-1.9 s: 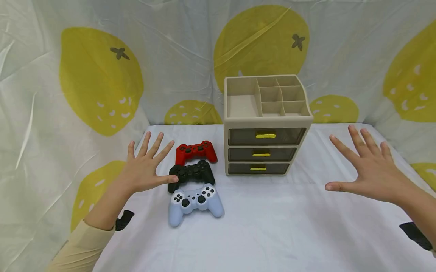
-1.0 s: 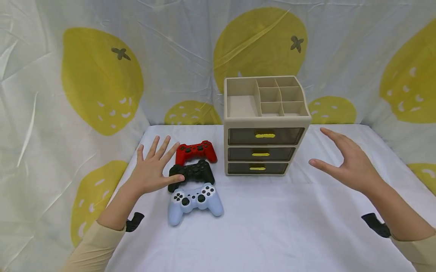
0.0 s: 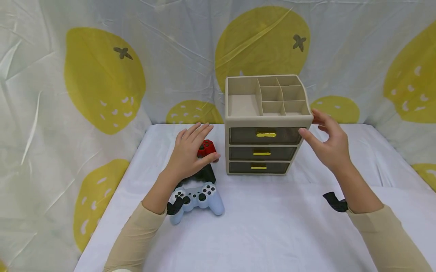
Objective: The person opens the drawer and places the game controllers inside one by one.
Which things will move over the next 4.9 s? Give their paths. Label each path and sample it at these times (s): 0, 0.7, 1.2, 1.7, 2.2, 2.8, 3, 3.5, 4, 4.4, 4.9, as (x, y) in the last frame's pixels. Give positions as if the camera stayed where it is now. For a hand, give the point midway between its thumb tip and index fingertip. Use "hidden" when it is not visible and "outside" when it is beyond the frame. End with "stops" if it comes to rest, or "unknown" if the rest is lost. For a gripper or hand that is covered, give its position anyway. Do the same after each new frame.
translucent drawer with yellow handle: (266, 135) (266, 135) (266, 135) (266, 135) (266, 135) (267, 135) (266, 135) (268, 142) (271, 151) (272, 157) (273, 163)
left hand: (220, 140) (230, 135) (247, 141) (264, 144) (267, 136) (268, 135) (268, 136) (270, 144) (272, 154) (273, 162) (275, 168)

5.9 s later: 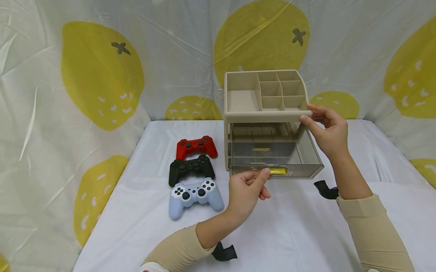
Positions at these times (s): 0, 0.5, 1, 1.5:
left hand: (276, 174) (269, 188) (215, 173) (183, 140)

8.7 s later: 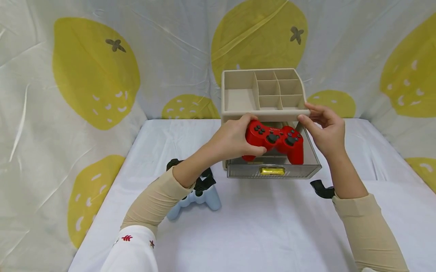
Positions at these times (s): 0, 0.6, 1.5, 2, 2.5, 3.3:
red game controller: (275, 138) (275, 146) stops
left hand: (266, 136) (263, 149) (259, 156) (263, 156) (261, 183) (274, 176)

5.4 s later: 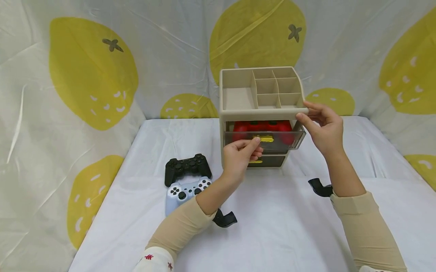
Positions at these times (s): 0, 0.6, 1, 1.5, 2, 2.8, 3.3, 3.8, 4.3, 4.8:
translucent drawer with yellow handle: (264, 139) (263, 134) (261, 130) stops
translucent drawer with yellow handle: (266, 151) (266, 151) (266, 151) (266, 151) (266, 151) (266, 151) (258, 147) (258, 152) (260, 158) (262, 165)
left hand: (265, 141) (264, 135) (264, 131) (264, 129) (260, 140) (258, 150) (260, 148) (260, 153) (262, 162) (264, 169)

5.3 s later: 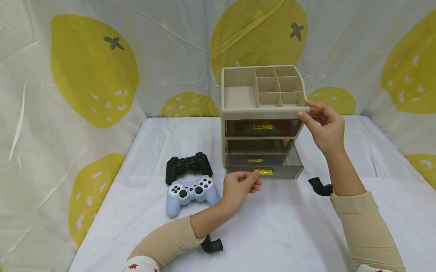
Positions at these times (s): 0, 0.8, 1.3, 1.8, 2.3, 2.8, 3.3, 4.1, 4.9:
translucent drawer with yellow handle: (264, 170) (265, 178) stops
left hand: (266, 176) (267, 187) (267, 190) (259, 197) (244, 206) (206, 177) (176, 164) (181, 166) (178, 161)

